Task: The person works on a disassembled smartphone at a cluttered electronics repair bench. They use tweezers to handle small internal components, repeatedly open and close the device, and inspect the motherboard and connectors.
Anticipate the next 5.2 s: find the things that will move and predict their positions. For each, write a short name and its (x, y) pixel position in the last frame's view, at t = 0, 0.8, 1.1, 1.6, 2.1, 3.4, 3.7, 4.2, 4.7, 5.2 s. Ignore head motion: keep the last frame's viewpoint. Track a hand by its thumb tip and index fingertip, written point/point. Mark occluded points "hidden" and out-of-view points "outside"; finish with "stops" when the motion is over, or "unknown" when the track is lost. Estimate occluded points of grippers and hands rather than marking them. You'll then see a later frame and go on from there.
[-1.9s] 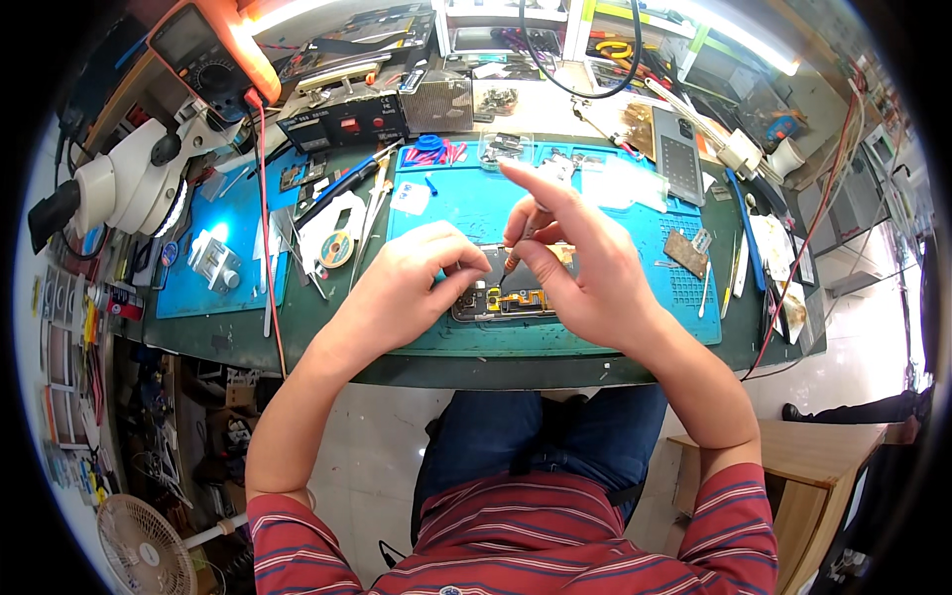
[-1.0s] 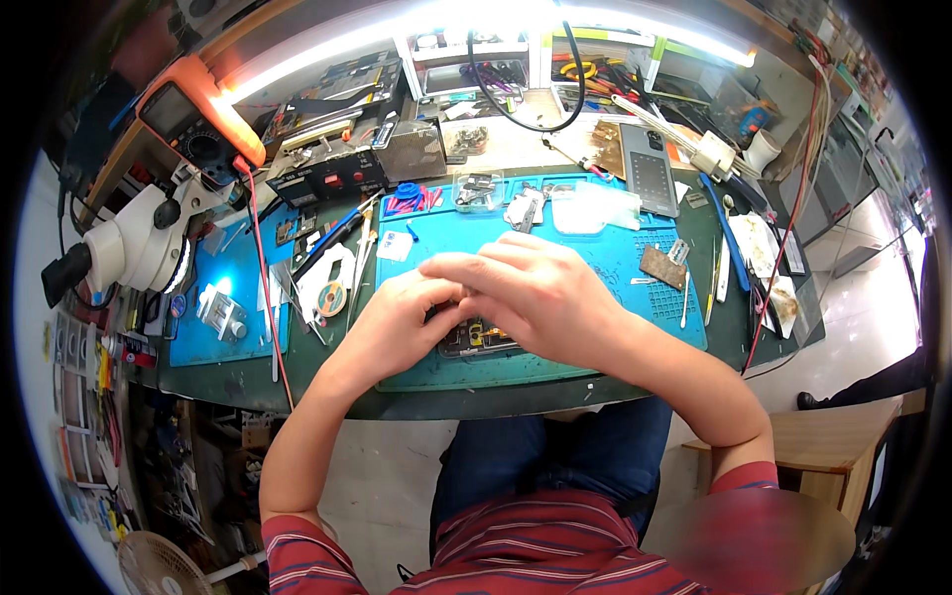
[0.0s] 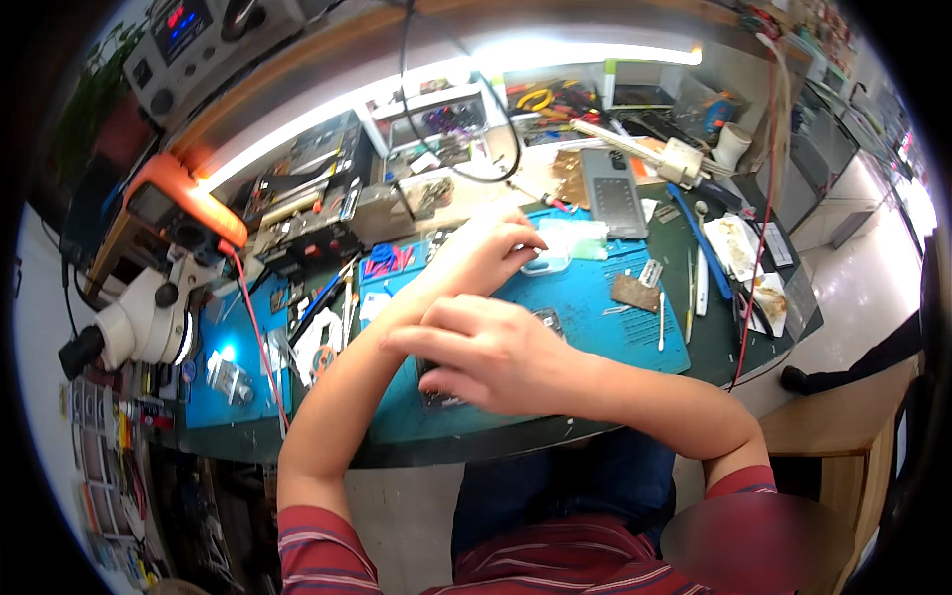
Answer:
silver precision screwdriver: hidden (436, 351) (439, 346) (444, 337) (545, 213) hidden (444, 313) (447, 309) (441, 310) (497, 254)
left hand: (532, 256)/(540, 247) (438, 359)/(440, 283) (457, 365)/(452, 324) (459, 380)/(451, 350) (520, 266)/(517, 256) (449, 347)/(456, 330) (461, 328)/(456, 274) (472, 330)/(463, 286) (472, 335)/(464, 287) (483, 305)/(475, 297)
right hand: (435, 364)/(390, 336) (446, 361)/(393, 323) (452, 355)/(388, 314) (457, 347)/(401, 300) (547, 205)/(560, 138) (455, 330)/(418, 289) (457, 305)/(407, 275) (460, 315)/(413, 264) (454, 312)/(403, 262) (509, 239)/(494, 169)

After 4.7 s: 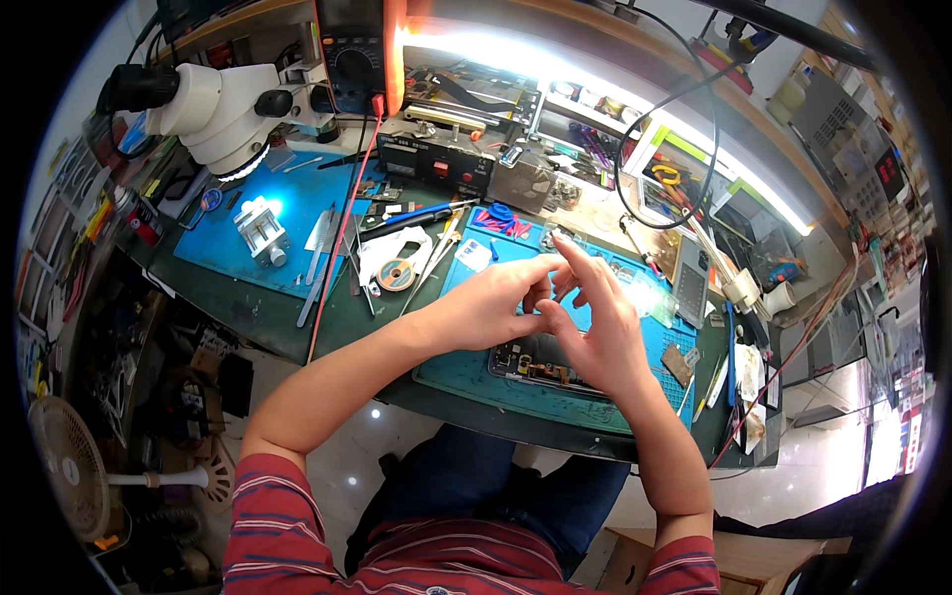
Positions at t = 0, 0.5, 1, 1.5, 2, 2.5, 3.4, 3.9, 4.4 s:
silver precision screwdriver: (556, 293) (627, 277) (645, 272) (546, 297) (545, 292) (548, 281) (544, 285) (703, 253) (572, 288)
left hand: (555, 328)/(570, 285) (566, 308)/(560, 297) (590, 272)/(593, 266) (509, 314)/(520, 310) (515, 311)/(533, 291) (546, 320)/(556, 277) (525, 324)/(524, 297) (606, 289)/(608, 281) (541, 285)/(548, 280)
right hand: (558, 300)/(557, 236) (639, 272)/(667, 217) (653, 263)/(684, 216) (557, 291)/(565, 229) (542, 295)/(533, 249) (543, 297)/(537, 231) (548, 290)/(545, 226) (717, 250)/(754, 217) (582, 284)/(603, 222)

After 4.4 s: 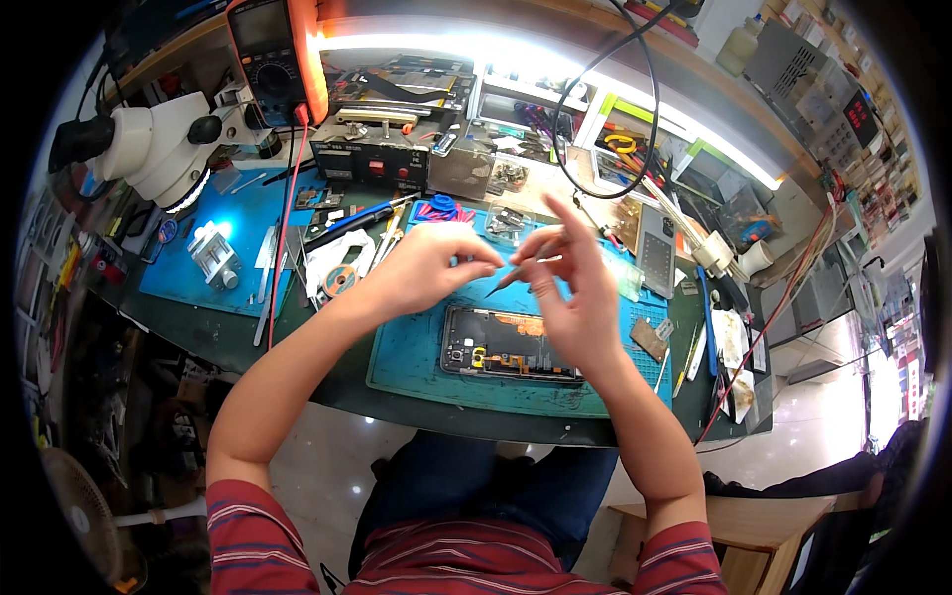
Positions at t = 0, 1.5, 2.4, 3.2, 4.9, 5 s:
silver precision screwdriver: (516, 272) (466, 265) (463, 265) (547, 242) (461, 291) (462, 290)
left hand: (490, 272)/(497, 266) (467, 288)/(467, 258) (464, 300)/(469, 246) (487, 294)/(485, 282) (458, 320)/(467, 275) (461, 321)/(469, 278)
right hand: (528, 267)/(541, 198) (467, 271)/(442, 215) (470, 278)/(442, 213) (560, 233)/(575, 167) (466, 305)/(438, 243) (465, 306)/(439, 243)

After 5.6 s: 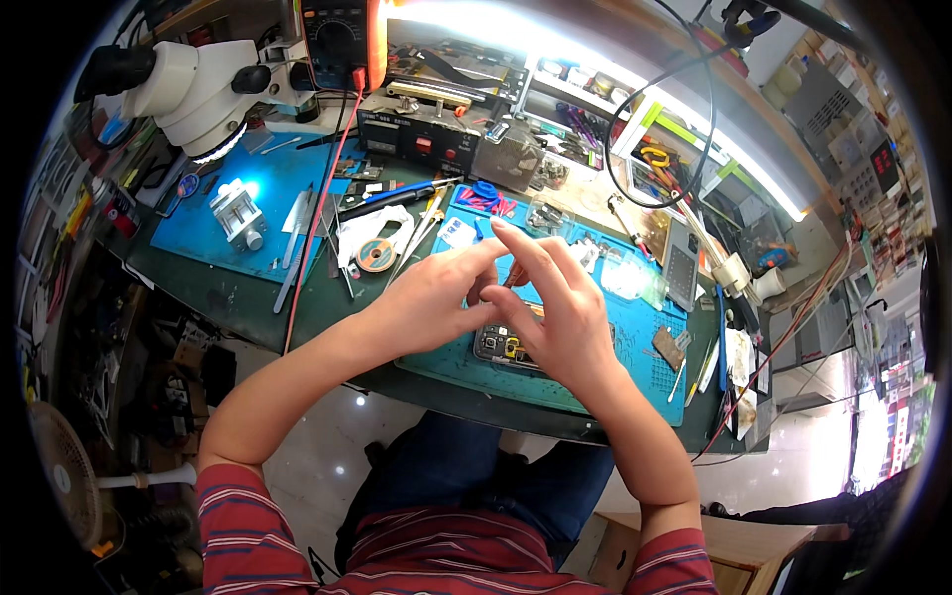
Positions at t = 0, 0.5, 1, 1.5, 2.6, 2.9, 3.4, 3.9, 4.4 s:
silver precision screwdriver: (510, 278) (513, 287) (692, 239) (540, 302) (498, 311) (508, 302) (506, 299) (514, 302) (525, 302)
left hand: (499, 310)/(510, 266) (495, 326)/(494, 297) (601, 282)/(599, 275) (535, 261)/(542, 256) (489, 336)/(498, 292) (494, 337)/(505, 289) (494, 336)/(508, 286) (484, 347)/(482, 327) (485, 333)/(494, 326)
right hand: (511, 288)/(498, 225) (518, 287)/(516, 217) (701, 239)/(735, 205) (551, 286)/(562, 224) (496, 325)/(477, 262) (499, 321)/(484, 256) (499, 316)/(489, 247) (513, 303)/(517, 234) (521, 307)/(517, 243)

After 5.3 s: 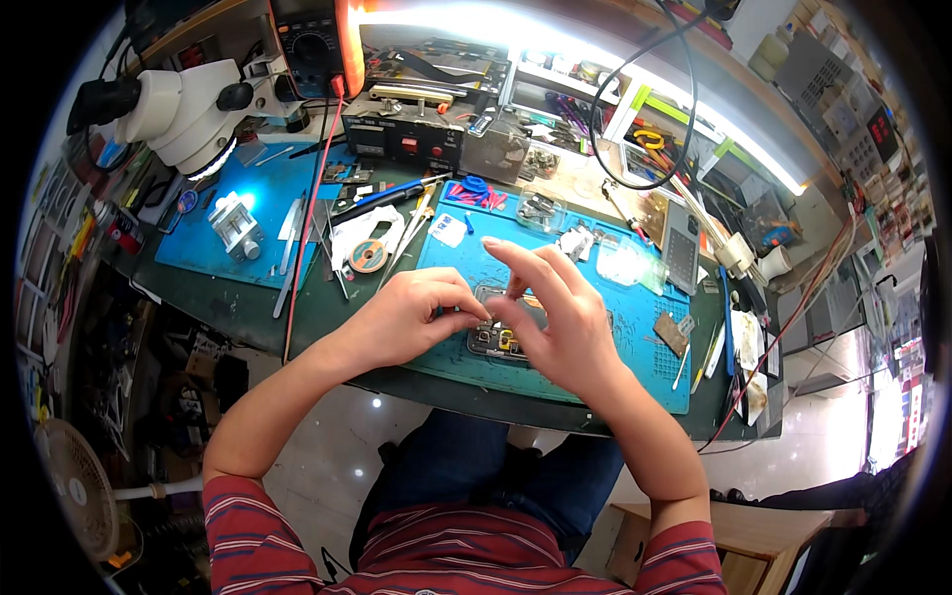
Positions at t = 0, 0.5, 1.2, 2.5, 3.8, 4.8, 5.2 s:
silver precision screwdriver: (512, 292) (510, 291) (506, 302) (506, 303) (495, 305) stops
left hand: (472, 326)/(481, 316) (473, 329)/(478, 319) (477, 328)/(488, 319) (481, 331)/(486, 321) (458, 335)/(465, 326) (463, 341)/(468, 329) (464, 347)/(466, 338)
right hand: (510, 306)/(491, 244) (506, 305)/(492, 238) (519, 301)/(505, 235) (522, 300)/(515, 231) (492, 324)/(464, 266) (489, 324)/(466, 258) (499, 320)/(482, 252)

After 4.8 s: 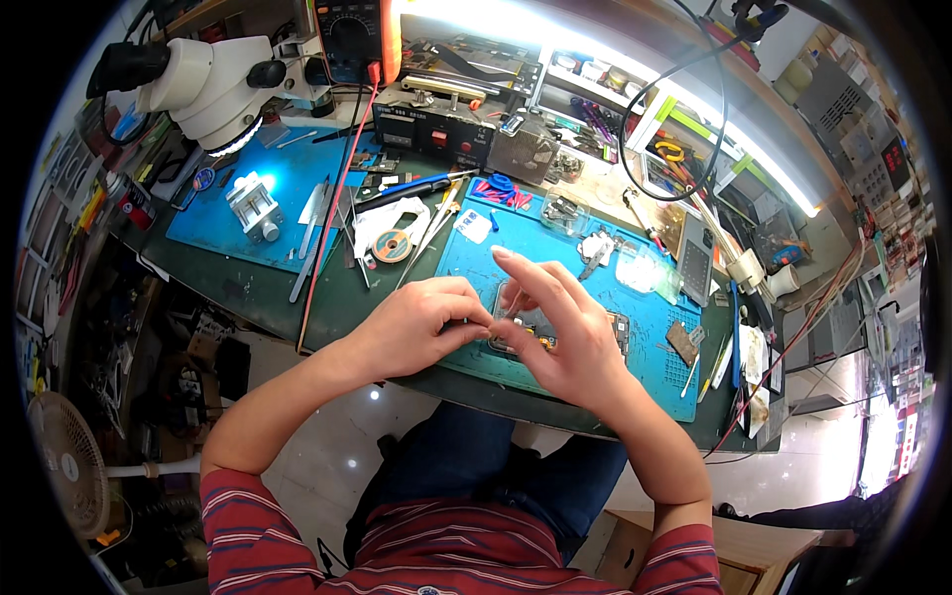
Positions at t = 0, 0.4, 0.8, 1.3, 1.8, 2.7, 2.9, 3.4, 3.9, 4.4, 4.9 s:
silver precision screwdriver: (515, 306) (520, 309) (539, 310) (537, 323) (539, 317) (540, 311) (541, 315) (548, 321) (709, 263) (729, 262) (703, 321)
left hand: (481, 337)/(486, 326) (481, 344)/(484, 335) (493, 343)/(500, 336) (501, 345)/(507, 333) (492, 334)/(492, 325) (494, 343)/(497, 335) (495, 343)/(499, 335) (508, 344)/(511, 334) (588, 278)/(586, 273) (632, 262)/(635, 256) (506, 363)/(540, 284)
right hand: (512, 322)/(497, 254) (522, 318)/(514, 249) (540, 318)/(533, 247) (537, 325)/(522, 283) (537, 326)/(527, 266) (535, 328)/(527, 262) (535, 326)/(527, 261) (556, 317)/(555, 252) (713, 261)/(747, 218) (729, 258)/(756, 230) (701, 321)/(711, 306)

